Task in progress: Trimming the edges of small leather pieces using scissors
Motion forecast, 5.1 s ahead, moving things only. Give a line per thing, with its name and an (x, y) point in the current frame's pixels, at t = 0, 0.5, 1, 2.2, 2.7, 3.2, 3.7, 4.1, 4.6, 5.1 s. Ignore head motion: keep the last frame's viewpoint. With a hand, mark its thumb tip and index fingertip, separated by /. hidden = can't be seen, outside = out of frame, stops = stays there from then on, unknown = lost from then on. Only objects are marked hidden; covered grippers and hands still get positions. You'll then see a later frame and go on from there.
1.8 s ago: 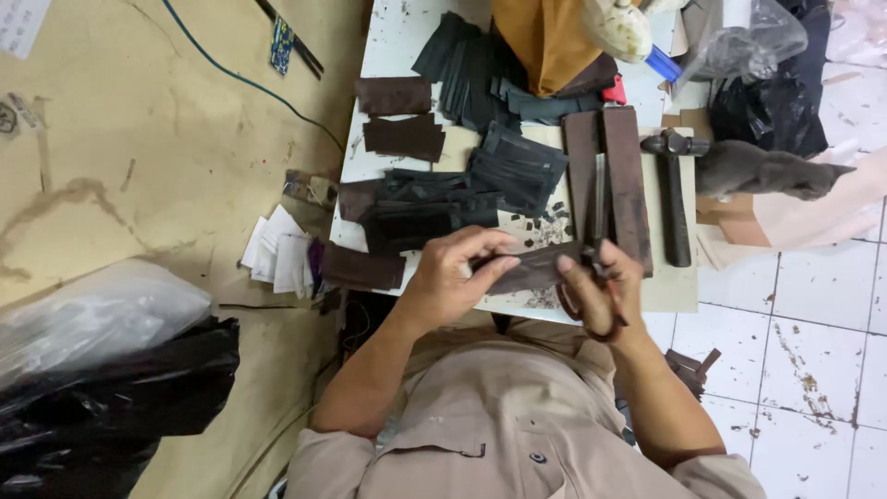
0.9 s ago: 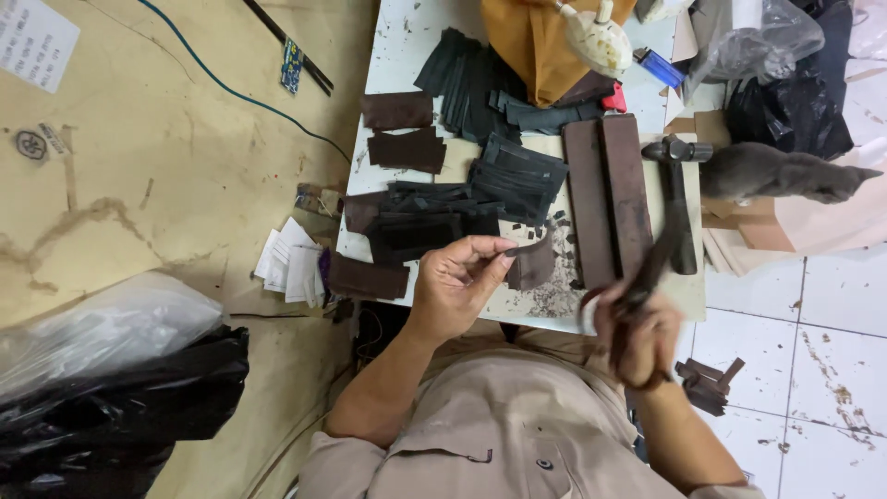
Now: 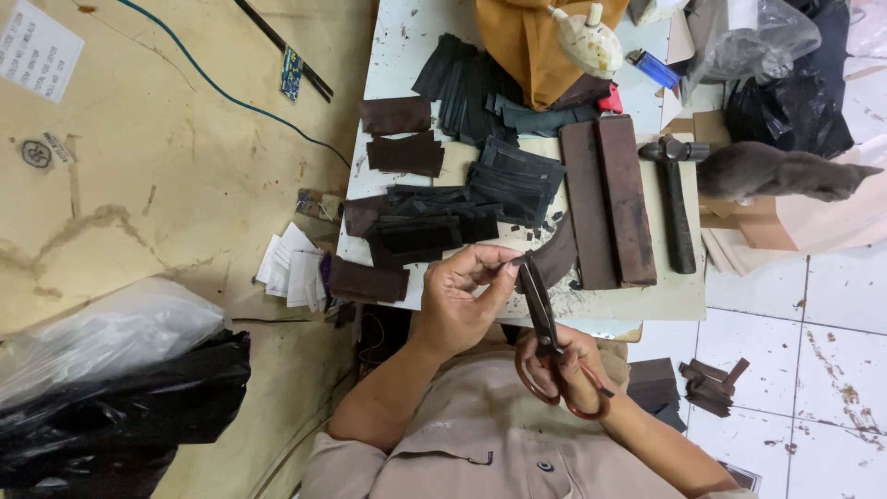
large scissors with reddish-brown handles: (549, 341) (549, 335) (561, 285) (579, 339) (590, 318) (565, 307) (541, 280) (548, 273) (553, 283) (569, 277)
brown leather piece: (553, 256) (541, 255) (532, 289) (550, 322) (550, 318) (522, 308) (385, 276) (359, 280) stops
black leather piece: (416, 240) (416, 240) (416, 240) (416, 240) (416, 240) (416, 240) (416, 240) (416, 240) (419, 238) (468, 250)
left hand: (514, 269)/(519, 259) (504, 262)/(509, 249) (522, 279)/(525, 254) (547, 289)/(553, 264) (547, 289)/(553, 264) (483, 279)/(485, 270) (332, 270)/(327, 268) (414, 246)/(405, 230) (437, 232)/(432, 229) (469, 248)/(464, 244)
right hand: (572, 354)/(522, 357) (574, 335)/(528, 356) (538, 283)/(543, 276) (563, 337)/(564, 338) (575, 320)/(570, 333) (543, 318)/(543, 319) (522, 288)/(523, 295) (533, 281)/(533, 285) (532, 289)/(530, 295) (540, 286)/(540, 282)

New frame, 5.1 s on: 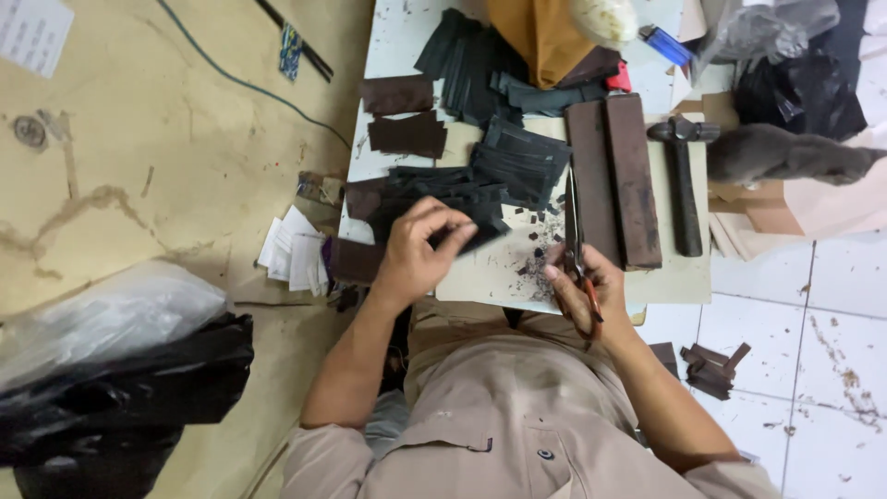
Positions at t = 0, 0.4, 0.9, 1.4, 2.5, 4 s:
large scissors with reddish-brown handles: (577, 258) (593, 266) (621, 293) (624, 286) (573, 272) (568, 326)
black leather piece: (474, 230) (529, 291) (544, 287) (554, 282) (531, 290) (540, 318)
left hand: (475, 229)/(470, 225) (534, 260)/(537, 255) (533, 258)/(535, 252) (545, 258)/(545, 258) (535, 281)/(539, 280) (530, 276)/(542, 255)
right hand: (547, 267)/(547, 263) (562, 272)/(561, 278) (611, 305)/(623, 279) (621, 302)/(638, 270) (539, 275)/(550, 263) (554, 340)/(561, 336)

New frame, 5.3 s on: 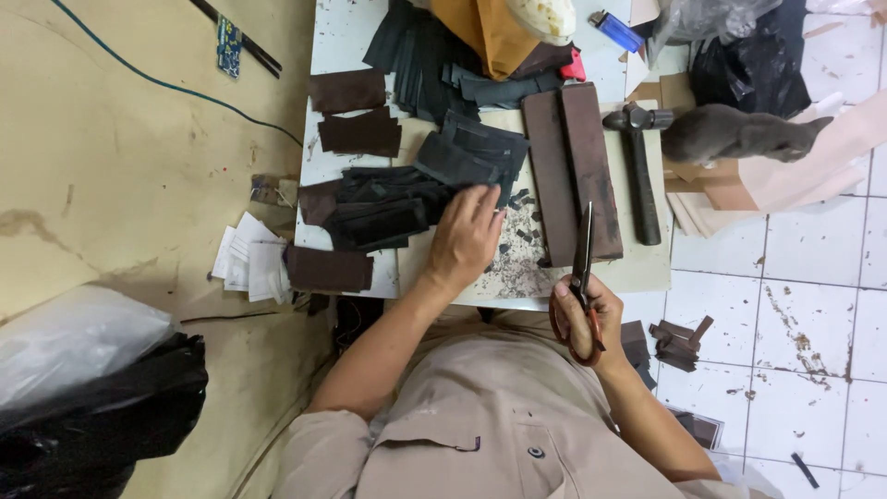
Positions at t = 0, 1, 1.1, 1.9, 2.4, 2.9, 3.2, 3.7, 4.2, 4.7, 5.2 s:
black leather piece: (456, 164) (483, 159) (484, 158) (475, 166) (476, 162) (476, 163) (477, 164) (477, 164) (474, 157) (469, 168) (469, 168)
left hand: (503, 215)/(498, 189) (477, 180)/(485, 153) (482, 168)/(487, 156) (494, 209)/(495, 192) (489, 188)/(488, 178) (496, 171)/(494, 169) (496, 184)/(497, 174) (498, 189)/(500, 176) (484, 178)/(505, 137) (530, 253)/(536, 216) (499, 236)/(516, 209)

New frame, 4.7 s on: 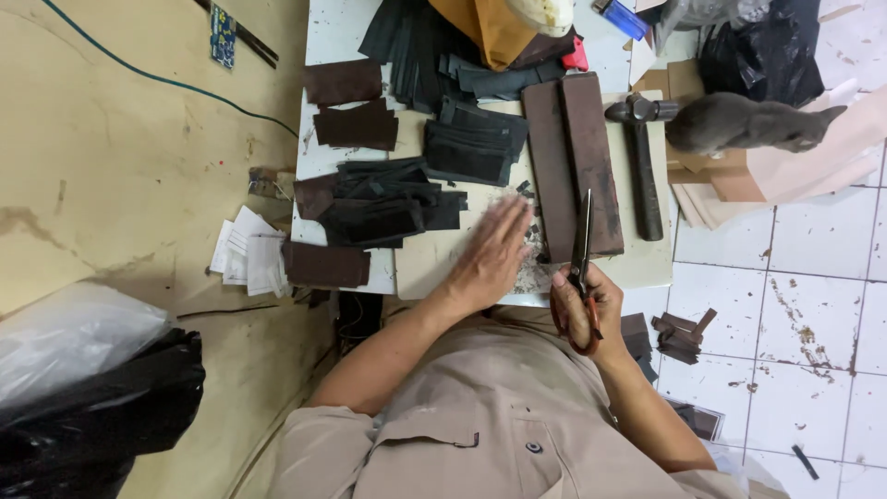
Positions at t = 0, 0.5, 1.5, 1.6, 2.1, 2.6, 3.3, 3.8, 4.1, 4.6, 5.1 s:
large scissors with reddish-brown handles: (579, 273) (575, 272) (570, 256) (578, 249) (602, 252) (616, 250) (619, 255) (602, 277) (607, 276) stops
black leather piece: (377, 222) (377, 222) (512, 252) (524, 249) (537, 263) (551, 255) (558, 257) (518, 277) stops
left hand: (528, 248)/(534, 210) (496, 231)/(513, 203) (512, 238)/(509, 225) (524, 221)/(528, 212) (538, 223)/(542, 220) (530, 239)/(536, 210) (525, 213)/(532, 202) (516, 255)/(521, 232) (513, 254)/(517, 240) stops
right hand: (555, 276)/(550, 282) (555, 275)/(552, 282) (536, 264)/(541, 263) (554, 249)/(558, 259) (575, 253)/(577, 264) (590, 250)/(590, 261) (595, 252)/(596, 267) (588, 300)/(606, 264) (607, 287)/(623, 251) stops

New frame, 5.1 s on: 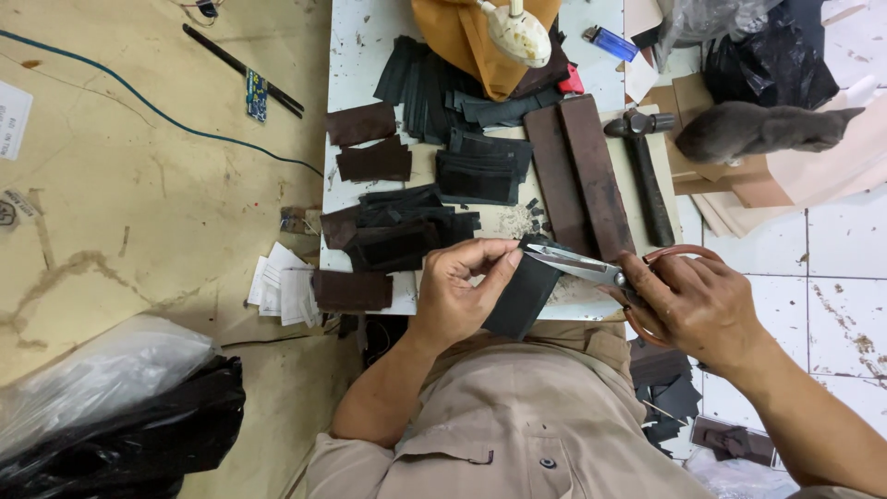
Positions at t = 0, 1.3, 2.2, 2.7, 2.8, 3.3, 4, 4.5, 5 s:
large scissors with reddish-brown handles: (611, 276) (615, 279) (610, 276) (577, 275) (568, 272) (575, 277) (558, 322) (573, 293) (591, 263)
black leather piece: (523, 290) (527, 297) (525, 286) (518, 279) (521, 269) (525, 320) (522, 317) (508, 290) (460, 173)
left hand: (516, 256)/(518, 247) (524, 266)/(524, 260) (517, 264)/(518, 261) (519, 267)/(526, 264) (509, 278)/(512, 259) (507, 281)/(515, 267) (505, 281)/(519, 256) (493, 257)/(500, 242) (490, 175)/(490, 169)
right hand: (612, 289)/(621, 256) (626, 296)/(625, 254) (628, 292)/(627, 259) (522, 261)/(538, 251) (520, 262)/(535, 254) (536, 275)/(543, 274) (541, 337)/(550, 333) (552, 301)/(551, 313) (574, 263)/(566, 277)

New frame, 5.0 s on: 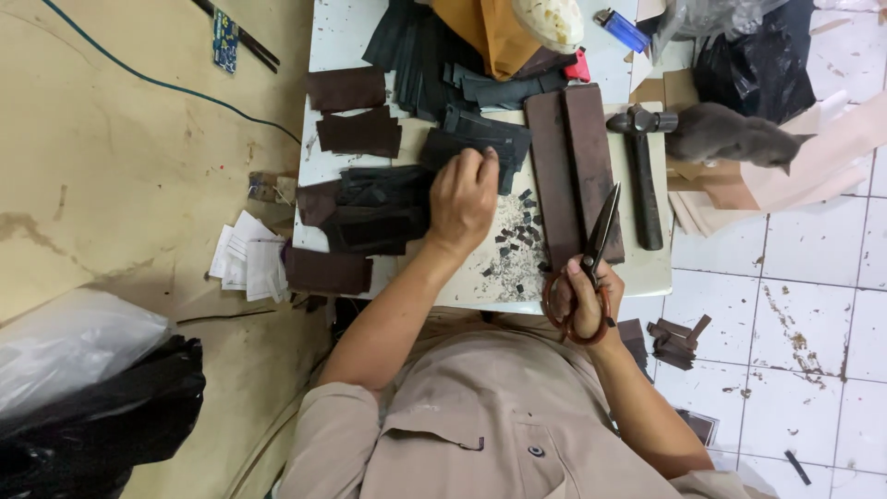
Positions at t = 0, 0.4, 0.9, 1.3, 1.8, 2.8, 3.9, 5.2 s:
large scissors with reddish-brown handles: (589, 263) (589, 264) (589, 264) (563, 286) (573, 285) (592, 284) (570, 281) (569, 308)
black leather piece: (378, 227) (378, 227) (381, 230) (410, 235) (487, 287) (517, 289) (511, 313) (511, 299)
left hand: (492, 161)/(493, 154) (449, 192)/(448, 175) (398, 224)/(390, 208) (430, 233)/(426, 224) (480, 251)/(483, 239) (505, 267)/(508, 268) (502, 278)/(510, 265) (502, 268)/(514, 255)
right hand: (572, 263)/(561, 275) (569, 264)/(559, 271) (570, 267)/(564, 273) (537, 295)/(547, 302) (573, 298)/(579, 273) (589, 298)/(598, 272) (529, 266)/(538, 264) (548, 304)/(547, 319)

